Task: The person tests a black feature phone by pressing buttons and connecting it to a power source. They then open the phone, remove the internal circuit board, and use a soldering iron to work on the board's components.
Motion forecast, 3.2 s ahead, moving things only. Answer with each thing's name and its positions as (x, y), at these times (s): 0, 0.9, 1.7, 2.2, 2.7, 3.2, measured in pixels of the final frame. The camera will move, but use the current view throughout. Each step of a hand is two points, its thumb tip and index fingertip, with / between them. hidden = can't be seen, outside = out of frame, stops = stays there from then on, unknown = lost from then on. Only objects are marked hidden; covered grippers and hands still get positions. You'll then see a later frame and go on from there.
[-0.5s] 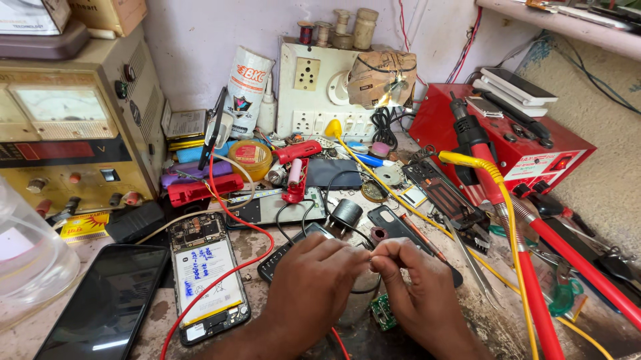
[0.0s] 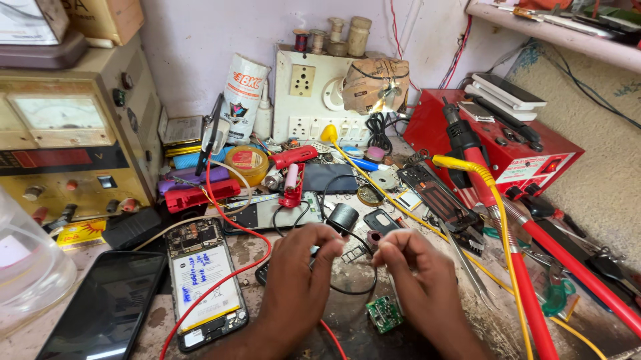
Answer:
thin black cable: (359, 292) (357, 291) (348, 292) (342, 281) (322, 281) (366, 281)
small thin metal blade: hidden hidden hidden (376, 136) (357, 224) (362, 214)
left hand: (338, 242)/(334, 239) (335, 222)/(337, 228) (333, 222)/(335, 226) (313, 184)/(321, 182) (357, 214)/(359, 205) (369, 227)/(380, 205)
right hand: (379, 248)/(375, 249) (393, 190)/(359, 199) (350, 204)/(350, 196) (381, 147)/(386, 141) (355, 255)/(367, 268) (365, 249)/(384, 265)

